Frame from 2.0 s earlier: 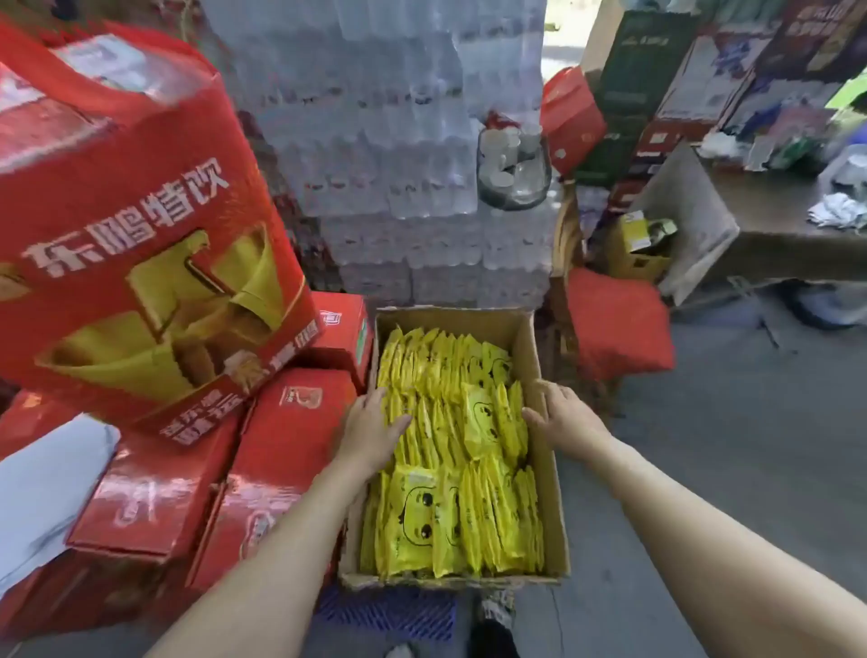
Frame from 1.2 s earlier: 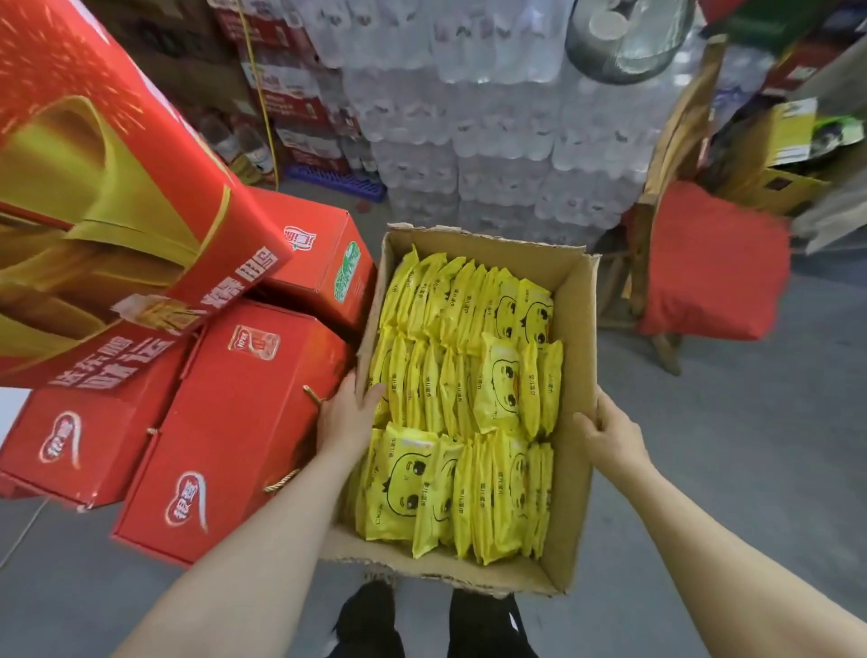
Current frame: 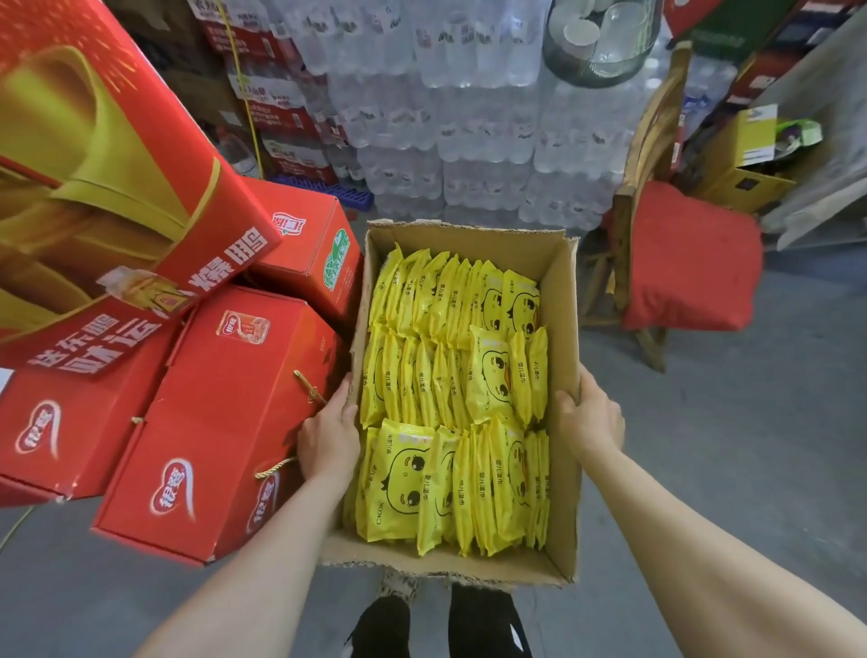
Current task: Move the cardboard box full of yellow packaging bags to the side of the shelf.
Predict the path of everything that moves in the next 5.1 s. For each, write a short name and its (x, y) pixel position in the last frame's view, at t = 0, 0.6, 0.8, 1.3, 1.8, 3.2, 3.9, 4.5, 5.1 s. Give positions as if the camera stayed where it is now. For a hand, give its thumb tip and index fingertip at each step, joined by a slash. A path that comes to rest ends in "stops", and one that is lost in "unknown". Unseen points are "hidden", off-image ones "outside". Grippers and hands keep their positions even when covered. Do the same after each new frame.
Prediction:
open cardboard box of yellow packets: (458, 403) (526, 574) outside outside outside hidden hidden hidden hidden
yellow duck-print packet: (400, 480) (423, 617) outside outside outside hidden hidden hidden hidden
left hand: (352, 406)/(344, 377) (417, 513)/(434, 478) (500, 605)/(527, 578) outside unknown
right hand: (568, 392)/(572, 360) outside/(688, 612) outside outside unknown

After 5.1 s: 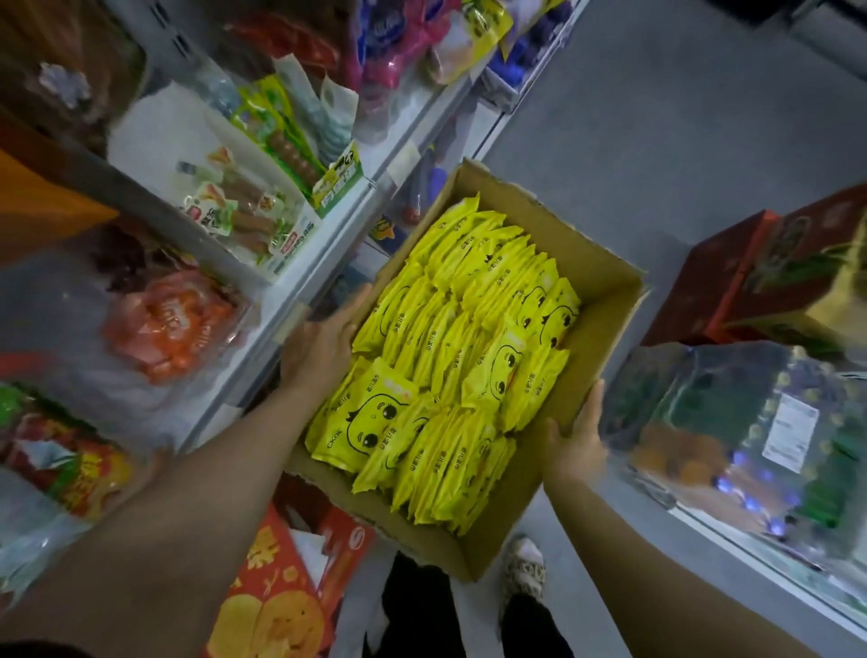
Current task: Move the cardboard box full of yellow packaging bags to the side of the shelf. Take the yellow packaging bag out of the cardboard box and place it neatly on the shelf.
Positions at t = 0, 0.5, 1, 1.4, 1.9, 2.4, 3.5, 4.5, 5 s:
open cardboard box of yellow packets: (454, 366) (468, 373) stops
yellow duck-print packet: hidden hidden (410, 433) (410, 433) (406, 437) (436, 342) hidden hidden hidden
yellow duck-print packet: hidden hidden hidden (444, 449) (471, 443) (563, 274) hidden hidden hidden
left hand: (353, 327)/(366, 283) (370, 357)/(360, 316) (413, 455)/(378, 440) (412, 450)/(375, 434) (386, 437)/(363, 439) (394, 322)/(368, 328) unknown
right hand: (557, 424)/(607, 385) (563, 401)/(593, 346) (484, 446)/(471, 409) (477, 455)/(461, 424) (500, 434)/(505, 414) (608, 290)/(570, 263) unknown

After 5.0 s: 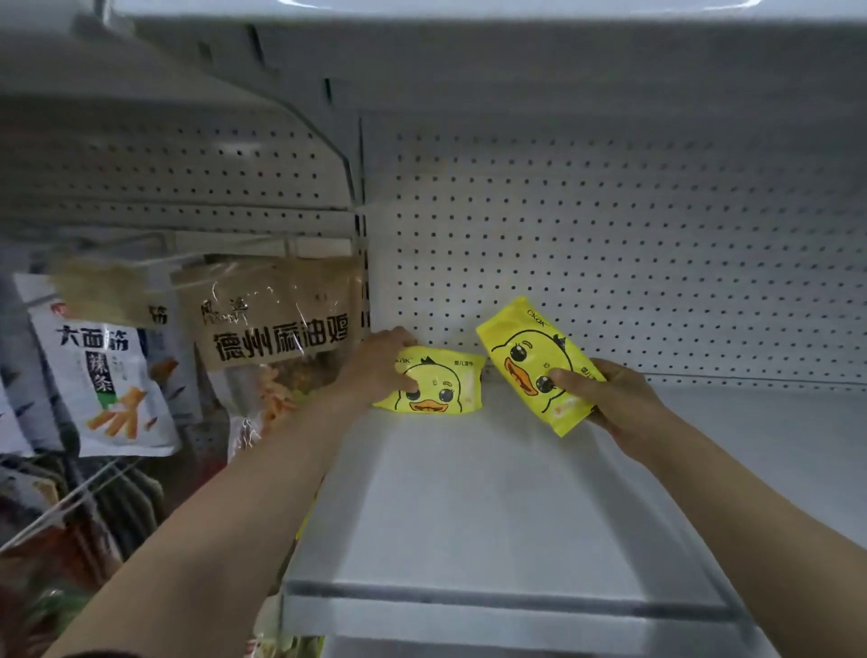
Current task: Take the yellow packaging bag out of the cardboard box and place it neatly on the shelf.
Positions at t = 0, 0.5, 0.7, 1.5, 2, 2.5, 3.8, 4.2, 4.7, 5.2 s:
yellow duck-print packet: (428, 381) (424, 361) (426, 360) (414, 341) (410, 334) (413, 334) hidden hidden hidden hidden
yellow duck-print packet: (539, 365) (548, 360) (549, 363) (432, 382) (420, 372) (421, 370) (405, 353) stops
left hand: (419, 390)/(412, 347) (411, 372)/(400, 330) (413, 368)/(402, 329) (400, 357)/(390, 331) (412, 392)/(408, 359) (416, 389)/(409, 358) unknown
right hand: (550, 377)/(553, 369) (560, 368)/(561, 361) (561, 369)/(562, 362) (436, 387)/(442, 361) (425, 372)/(437, 337) (433, 366)/(449, 329) outside outside outside outside

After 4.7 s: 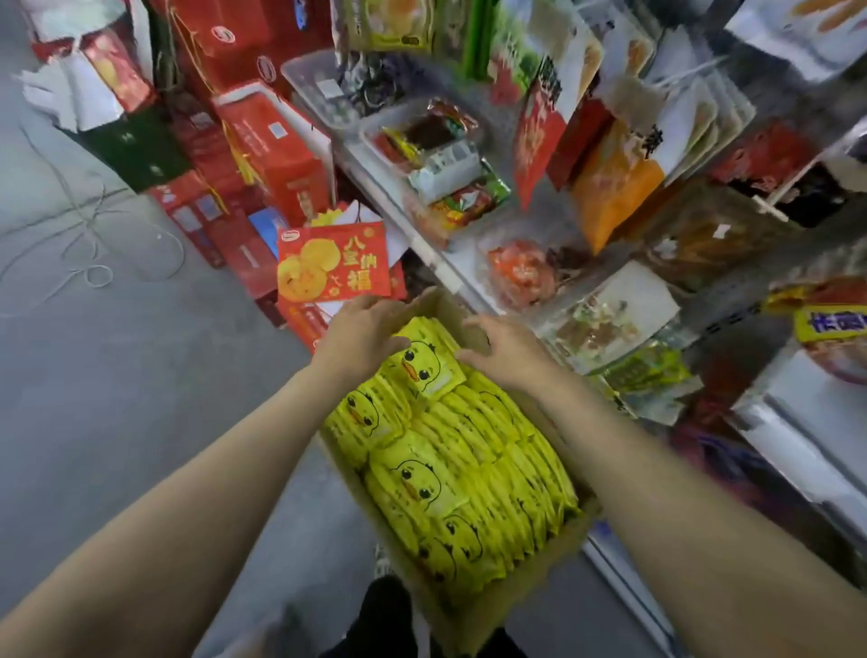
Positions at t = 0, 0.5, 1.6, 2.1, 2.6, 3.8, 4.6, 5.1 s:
yellow duck-print packet: hidden (376, 399) (375, 414) (382, 414) (445, 436) outside outside outside
yellow duck-print packet: (425, 362) (425, 362) (441, 371) (455, 373) (526, 364) outside outside outside
left hand: (406, 346)/(400, 309) (388, 389)/(372, 367) (379, 415)/(373, 380) (385, 395)/(372, 396) (440, 410)/(422, 418) outside outside outside
right hand: (455, 357)/(465, 326) (424, 377)/(444, 357) (442, 372)/(452, 370) (456, 378)/(462, 375) (538, 385)/(534, 372) outside outside outside

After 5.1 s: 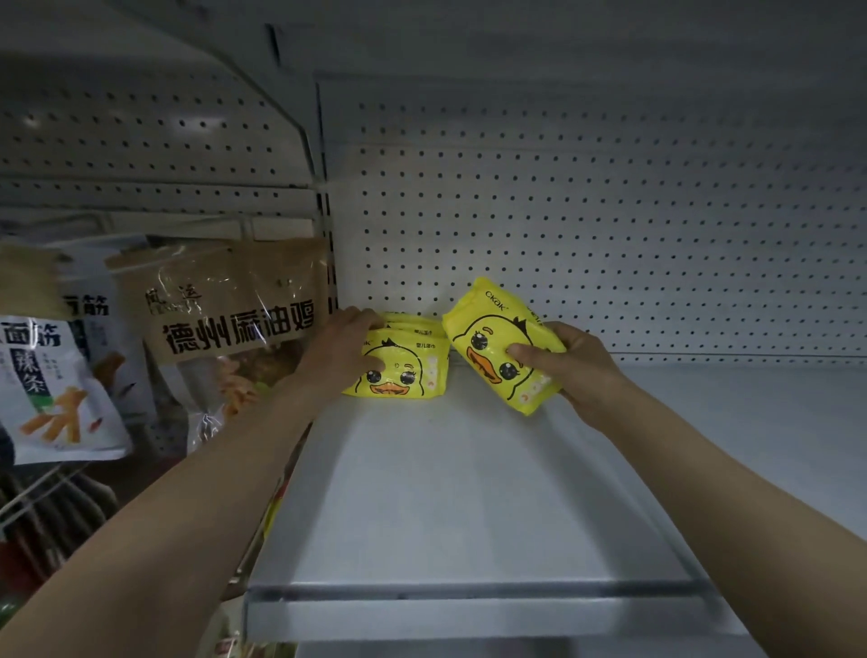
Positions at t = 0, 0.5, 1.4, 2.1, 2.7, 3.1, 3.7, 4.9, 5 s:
yellow duck-print packet: (394, 366) (372, 365) (382, 337) hidden hidden hidden hidden hidden hidden
yellow duck-print packet: (503, 346) (440, 369) (395, 374) (377, 369) (387, 358) stops
left hand: (383, 367)/(377, 327) (377, 332)/(365, 302) (374, 399)/(368, 323) (336, 448)/(298, 382) unknown
right hand: (509, 352)/(517, 337) (434, 374)/(442, 344) (398, 399)/(397, 336) (379, 410)/(369, 353) unknown

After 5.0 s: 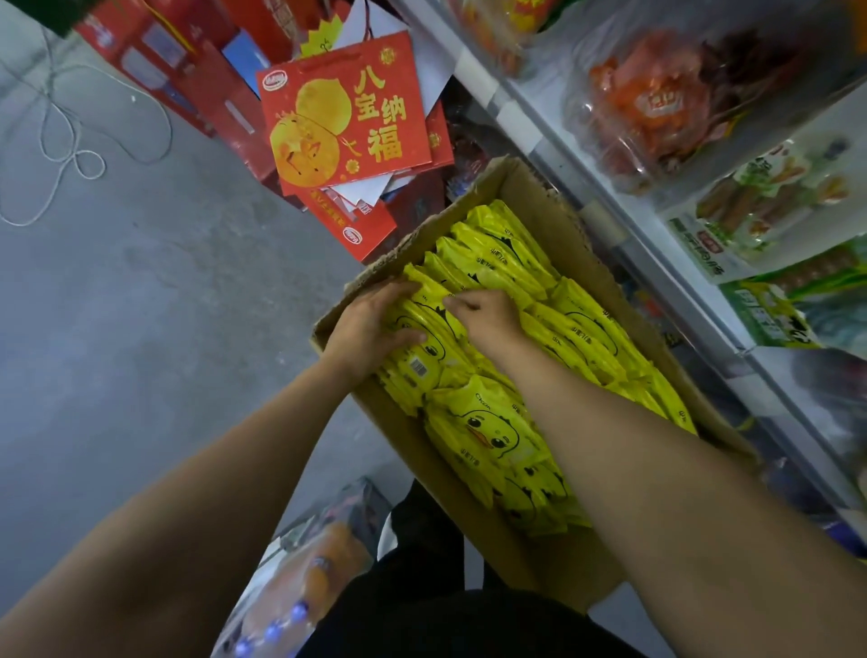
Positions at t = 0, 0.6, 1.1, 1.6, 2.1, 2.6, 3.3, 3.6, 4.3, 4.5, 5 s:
yellow duck-print packet: (420, 339) (430, 345) (438, 368) (513, 436) outside hidden hidden hidden hidden hidden hidden
yellow duck-print packet: (447, 315) (506, 330) (529, 332) (644, 370) hidden hidden hidden hidden hidden hidden hidden
left hand: (424, 338)/(416, 287) (419, 348)/(418, 309) (430, 349)/(409, 343) (515, 384)/(482, 379) outside unknown
right hand: (444, 302)/(449, 301) (519, 306)/(513, 312) (543, 316)/(535, 312) (662, 383)/(646, 347) unknown

